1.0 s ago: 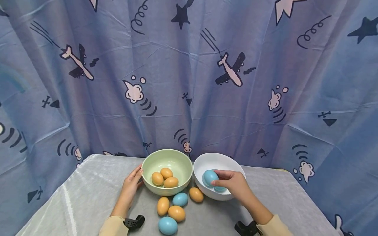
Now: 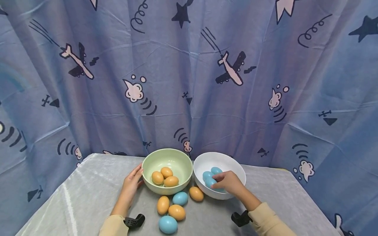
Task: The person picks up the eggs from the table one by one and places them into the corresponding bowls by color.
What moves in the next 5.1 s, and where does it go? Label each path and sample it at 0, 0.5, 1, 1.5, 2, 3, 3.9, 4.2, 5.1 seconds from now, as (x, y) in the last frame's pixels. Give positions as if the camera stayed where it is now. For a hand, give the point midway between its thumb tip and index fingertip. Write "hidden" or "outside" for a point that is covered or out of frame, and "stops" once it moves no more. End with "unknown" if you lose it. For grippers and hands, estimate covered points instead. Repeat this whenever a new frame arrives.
blue egg: (168, 224) (168, 224) (168, 224) (168, 224) (168, 224) (167, 224) (164, 227) (165, 226) (197, 178)
right hand: (218, 183) (218, 182) (207, 180) (191, 200) (180, 215) (172, 223) (169, 228) (171, 225) (204, 177)

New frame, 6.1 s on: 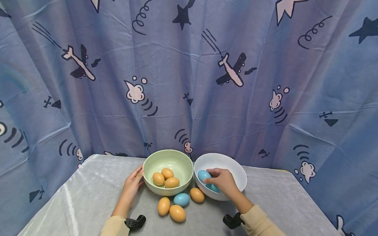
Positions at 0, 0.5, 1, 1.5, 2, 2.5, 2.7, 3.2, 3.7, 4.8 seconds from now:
right hand: (211, 176) (210, 178) (211, 176) (205, 182) (194, 196) (188, 206) (187, 209) (184, 211) (181, 214) (181, 213)

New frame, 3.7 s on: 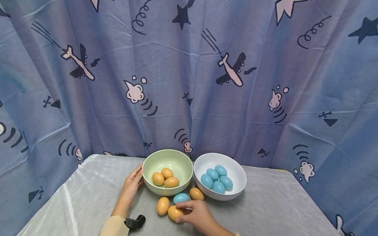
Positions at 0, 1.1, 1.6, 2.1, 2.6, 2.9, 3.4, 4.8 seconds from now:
orange egg: (175, 214) (174, 214) (175, 199) (177, 182) (177, 170) (177, 168) (175, 169) hidden
right hand: (181, 214) (181, 213) (182, 198) (185, 180) (185, 169) (184, 166) (182, 167) (174, 177)

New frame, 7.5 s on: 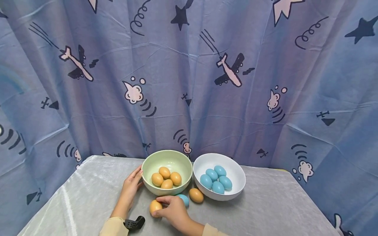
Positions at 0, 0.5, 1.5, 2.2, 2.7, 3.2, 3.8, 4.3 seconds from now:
orange egg: (156, 208) (155, 211) (157, 179) (156, 180) (162, 181) (167, 177) stops
right hand: (160, 207) (160, 208) (164, 176) (162, 179) (166, 174) (181, 180) (188, 191) (190, 196)

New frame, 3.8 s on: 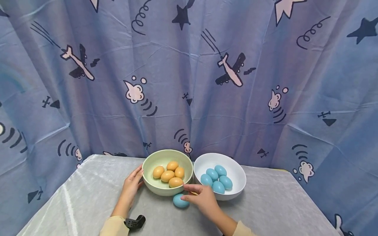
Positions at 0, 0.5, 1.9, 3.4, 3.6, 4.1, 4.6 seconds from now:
blue egg: (181, 201) (181, 201) (178, 203) (203, 175) (206, 177) (205, 181) (208, 184)
right hand: (188, 190) (191, 196) (186, 202) (211, 173) (213, 175) (213, 180) (215, 179)

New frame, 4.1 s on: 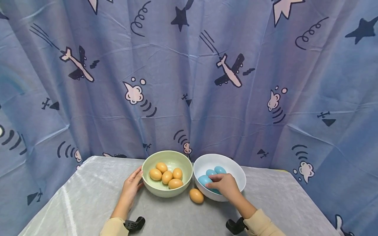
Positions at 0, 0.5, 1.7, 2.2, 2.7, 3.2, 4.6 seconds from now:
orange egg: (196, 196) (196, 196) (196, 196) (196, 196) (192, 198) (189, 201) (184, 184)
right hand: (213, 181) (214, 180) (208, 204) (205, 203) (202, 202) (196, 201) (191, 183)

